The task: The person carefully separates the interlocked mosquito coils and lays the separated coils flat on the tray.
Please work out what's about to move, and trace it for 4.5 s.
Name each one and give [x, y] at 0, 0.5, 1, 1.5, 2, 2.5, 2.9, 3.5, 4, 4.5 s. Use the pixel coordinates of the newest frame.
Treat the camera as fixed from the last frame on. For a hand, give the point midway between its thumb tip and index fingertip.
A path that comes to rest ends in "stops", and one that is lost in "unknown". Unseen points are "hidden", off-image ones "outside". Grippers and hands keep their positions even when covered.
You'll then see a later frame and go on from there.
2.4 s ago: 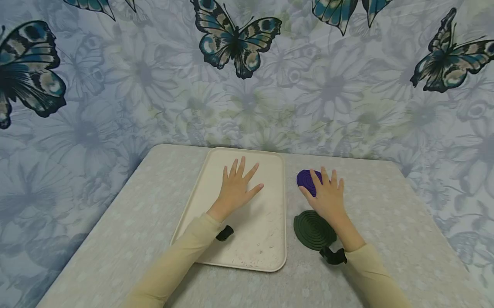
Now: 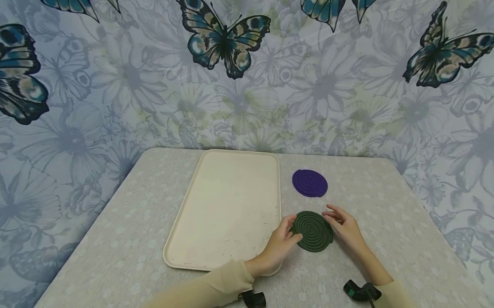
green mosquito coil: [312, 231] [311, 231] [311, 231] [311, 229] [299, 205] [283, 183] [279, 177] [277, 167] stops
green mosquito coil: [313, 231] [312, 231] [313, 231] [313, 229] [300, 205] [285, 183] [280, 177] [280, 168] stops
left hand: [292, 223] [294, 228] [292, 226] [287, 222] [275, 197] [258, 176] [261, 173] [269, 179] [269, 176] [271, 181]
right hand: [319, 209] [317, 213] [319, 213] [319, 214] [312, 194] [295, 174] [291, 168] [288, 161] [277, 167] [278, 169]

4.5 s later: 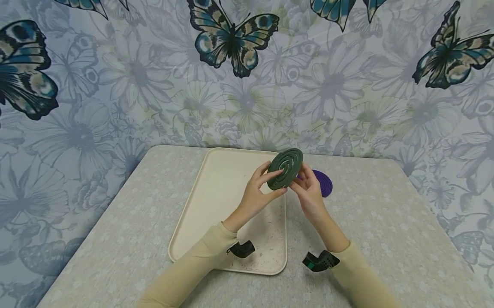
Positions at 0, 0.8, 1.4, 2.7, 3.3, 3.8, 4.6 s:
green mosquito coil: [284, 168] [282, 169] [280, 166] [273, 170] [268, 169] [267, 170] [269, 182]
green mosquito coil: [287, 169] [287, 169] [286, 167] [294, 174] [300, 174] [301, 175] [304, 180]
left hand: [278, 181] [278, 181] [277, 180] [259, 174] [250, 171] [247, 170] [251, 168]
right hand: [285, 169] [284, 171] [285, 170] [294, 177] [304, 173] [309, 168] [312, 170]

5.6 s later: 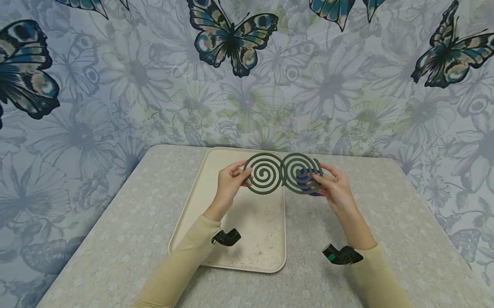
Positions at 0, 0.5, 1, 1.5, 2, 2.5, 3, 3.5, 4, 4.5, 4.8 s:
green mosquito coil: [264, 173] [261, 171] [260, 170] [259, 168] [257, 166] [252, 163] [242, 163] [233, 170] [230, 174] stops
green mosquito coil: [301, 173] [299, 172] [298, 171] [298, 171] [298, 171] [296, 172] [296, 172] [295, 174] [292, 175] [289, 177] [283, 176]
left hand: [244, 164] [241, 164] [239, 164] [238, 164] [236, 163] [230, 160] [222, 161] [214, 166] [212, 169] [210, 172] [209, 172]
right hand: [309, 169] [307, 171] [306, 171] [307, 171] [306, 171] [305, 172] [303, 172] [303, 172] [299, 174] [296, 176] [291, 174]

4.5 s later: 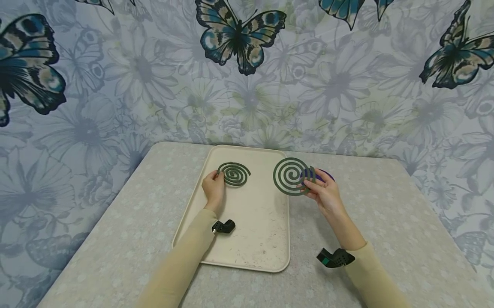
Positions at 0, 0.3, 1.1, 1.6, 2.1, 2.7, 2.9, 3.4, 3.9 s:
green mosquito coil: [293, 176] [287, 175] [270, 173] [268, 175] [267, 176] stops
left hand: [214, 170] [213, 170] [213, 169] [213, 169] [214, 169] [215, 169] [215, 169] [218, 169] [243, 166]
right hand: [301, 175] [296, 174] [276, 171] [272, 173] [272, 172] [279, 169] [282, 169] [293, 167] [311, 168]

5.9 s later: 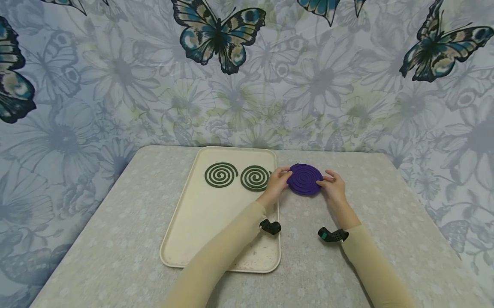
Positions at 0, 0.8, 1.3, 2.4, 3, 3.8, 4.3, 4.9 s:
purple mosquito coil: [304, 180] [286, 168] [278, 172] [277, 169] [272, 177] [276, 175] [269, 169] [266, 169]
purple mosquito coil: [305, 180] [288, 168] [278, 172] [277, 169] [273, 177] [278, 175] [275, 167] [275, 167]
left hand: [285, 170] [263, 164] [258, 174] [264, 182] [261, 180] [266, 182] [264, 178] [263, 178]
right hand: [316, 175] [296, 165] [285, 168] [282, 172] [275, 174] [281, 170] [273, 170] [270, 171]

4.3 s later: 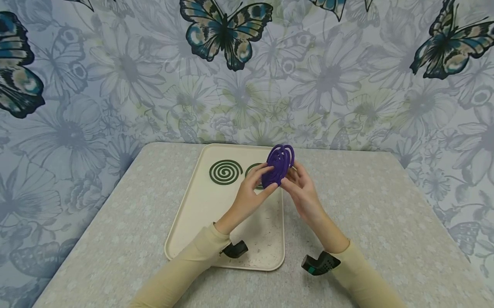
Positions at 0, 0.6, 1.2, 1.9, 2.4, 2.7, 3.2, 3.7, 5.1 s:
purple mosquito coil: [276, 167] [272, 167] [268, 165] [262, 164] [261, 163] [260, 160] [254, 157] [250, 156] [221, 193]
purple mosquito coil: [283, 164] [282, 164] [279, 165] [287, 166] [289, 166] [291, 163] [292, 163] [294, 161] [286, 178]
left hand: [269, 176] [268, 176] [264, 174] [247, 166] [242, 163] [238, 160] [229, 154] [221, 151] [196, 182]
right hand: [278, 168] [276, 169] [274, 172] [291, 172] [294, 169] [297, 167] [300, 165] [304, 162] [294, 178]

